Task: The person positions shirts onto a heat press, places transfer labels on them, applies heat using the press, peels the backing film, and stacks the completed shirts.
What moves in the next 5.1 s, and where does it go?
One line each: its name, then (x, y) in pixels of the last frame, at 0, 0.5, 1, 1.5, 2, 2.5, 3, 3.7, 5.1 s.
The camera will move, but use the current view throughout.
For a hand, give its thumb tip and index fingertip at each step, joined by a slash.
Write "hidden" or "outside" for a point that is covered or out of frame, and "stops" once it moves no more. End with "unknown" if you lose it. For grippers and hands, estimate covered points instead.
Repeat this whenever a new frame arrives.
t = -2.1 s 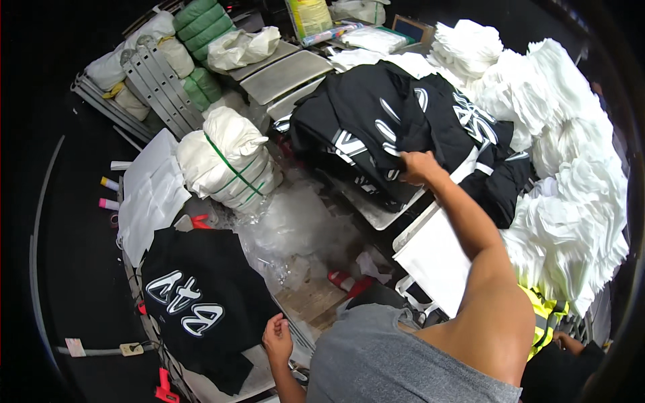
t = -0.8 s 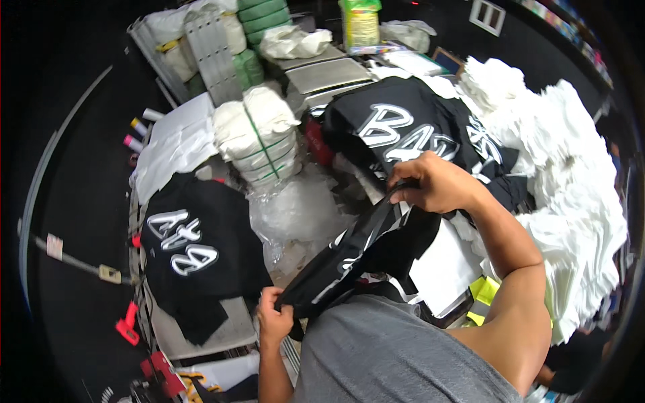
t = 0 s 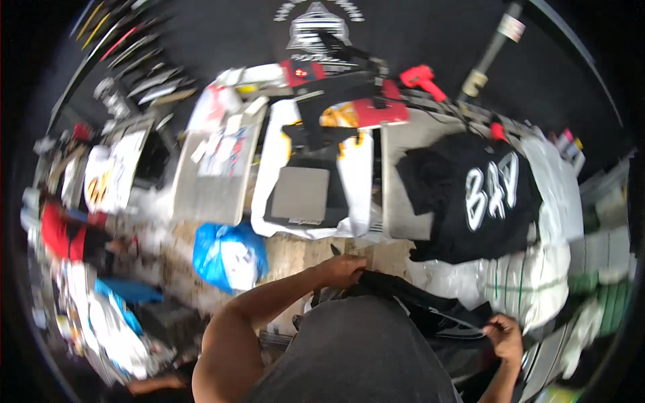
black T-shirt with white lettering: (428, 310) (396, 277) (351, 279) (315, 265) (290, 263) (280, 270) (286, 249) (296, 254) (292, 262)
left hand: (360, 274)/(362, 269) (350, 313)/(347, 310) (291, 291)/(291, 284) (249, 256)/(244, 250) (230, 275)/(230, 270) (214, 249)/(213, 244) (208, 231)/(212, 228) (220, 241)/(225, 237) (222, 245)/(226, 241)
right hand: (483, 327)/(488, 326) (470, 276)/(474, 271) (416, 274)/(421, 269) (403, 272)/(403, 268) (382, 293)/(384, 287) (391, 273)/(391, 267) (398, 258)/(399, 252) (389, 275)/(388, 271) (390, 282)/(391, 277)

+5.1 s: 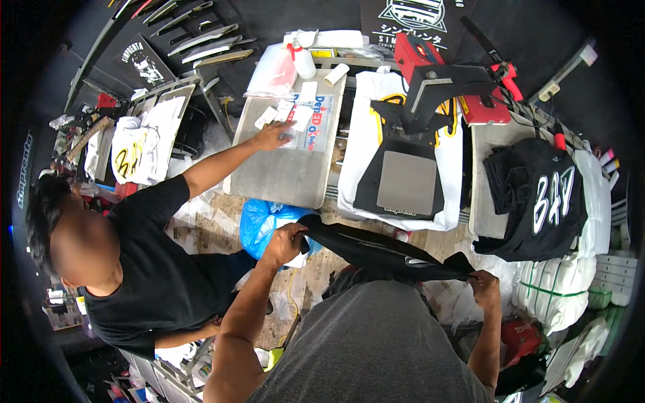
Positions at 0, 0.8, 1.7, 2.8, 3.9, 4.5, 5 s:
black T-shirt with white lettering: (383, 254) (387, 251) (398, 203) (398, 202) (405, 199) (408, 194) (397, 199)
left hand: (300, 232)/(305, 228) (299, 226)/(304, 220) (313, 159)/(310, 162) (364, 161)/(369, 155) (360, 171)/(358, 168) (357, 159)/(357, 155) (366, 149)/(364, 149)
right hand: (470, 278)/(471, 274) (479, 264)/(480, 263) (491, 199)/(493, 202) (445, 174)/(443, 165) (466, 188)/(470, 186) (465, 179)/(466, 177) (444, 163)/(445, 163)

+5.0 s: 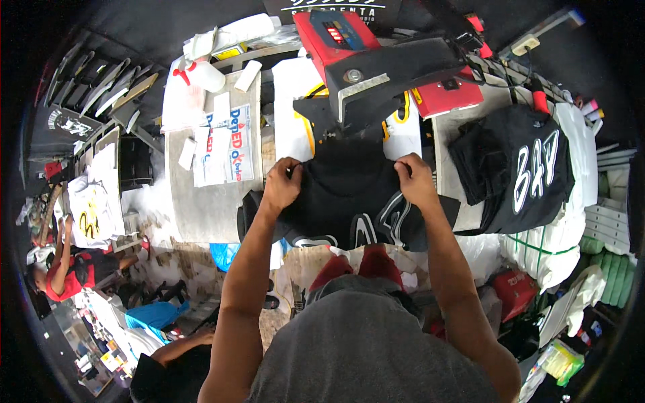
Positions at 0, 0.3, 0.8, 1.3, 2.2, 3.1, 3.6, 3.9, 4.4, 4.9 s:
black T-shirt with white lettering: (350, 207) (349, 208) (349, 210) (273, 219) stops
left hand: (298, 164)/(298, 163) (302, 169)/(302, 163) (311, 235)/(320, 223) (334, 254)/(340, 239) (288, 242)/(287, 234) (227, 134)/(226, 122) (183, 283)/(179, 282) outside outside outside
right hand: (397, 161)/(399, 160) (398, 169)/(397, 163) (391, 233)/(382, 220) (393, 236)/(389, 222) (371, 243)/(363, 211) (396, 286)/(401, 278) (371, 131)/(371, 119) (302, 110)/(297, 103) (327, 154)/(327, 146) (341, 126)/(346, 117)

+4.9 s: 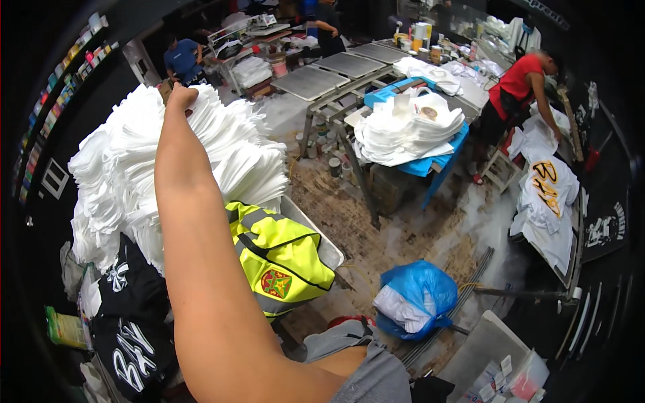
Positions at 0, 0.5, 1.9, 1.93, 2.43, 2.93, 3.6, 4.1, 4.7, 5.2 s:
left hand: (192, 91)/(180, 80) (206, 80)/(191, 73) outside outside outside outside outside outside outside outside

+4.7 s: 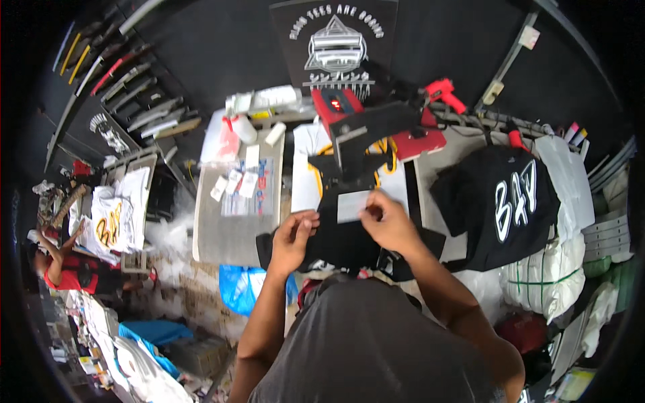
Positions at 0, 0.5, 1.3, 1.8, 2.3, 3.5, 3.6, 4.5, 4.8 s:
translucent transfer label with white print: (353, 207) (349, 237) (348, 223) stops
left hand: (311, 222)/(314, 215) (338, 233)/(337, 221) (333, 253)/(330, 242) (281, 315)/(279, 311) (222, 370)/(214, 368) (260, 353)/(262, 351) (260, 353)/(262, 352) (257, 330)/(254, 324) (263, 263)/(261, 254)
right hand: (362, 217)/(364, 211) (364, 251)/(366, 238) (391, 244)/(391, 230) (311, 244)/(308, 235) (226, 281)/(223, 278) (291, 270)/(295, 268) (291, 271)/(294, 268) (314, 280)/(312, 274) (370, 241)/(371, 230)

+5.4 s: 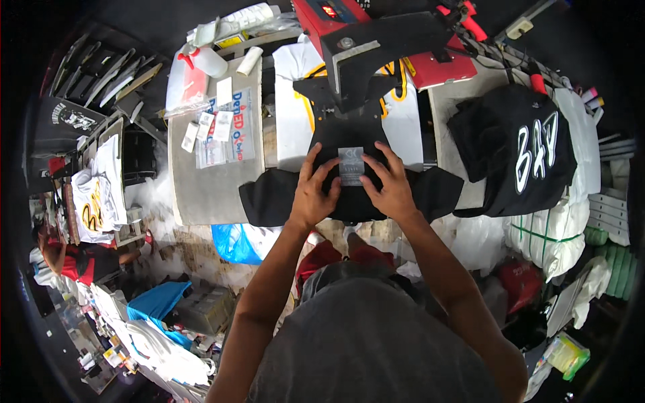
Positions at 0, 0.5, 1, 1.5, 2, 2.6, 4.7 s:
red and black heat press swing head: (403, 45) (403, 45) (403, 45) (403, 45) (403, 45) (403, 45) (365, 143)
left hand: (337, 177)/(338, 158) (337, 180)/(337, 159) (336, 178)/(336, 158) (329, 175)/(337, 159) (336, 178)/(336, 160) (336, 178)/(337, 160) (248, 241)/(251, 238)
right hand: (363, 177)/(365, 156) (364, 177)/(363, 158) (365, 178)/(363, 157) (366, 176)/(363, 156) (364, 179)/(362, 157) (364, 179)/(363, 156) (357, 250)/(343, 208)

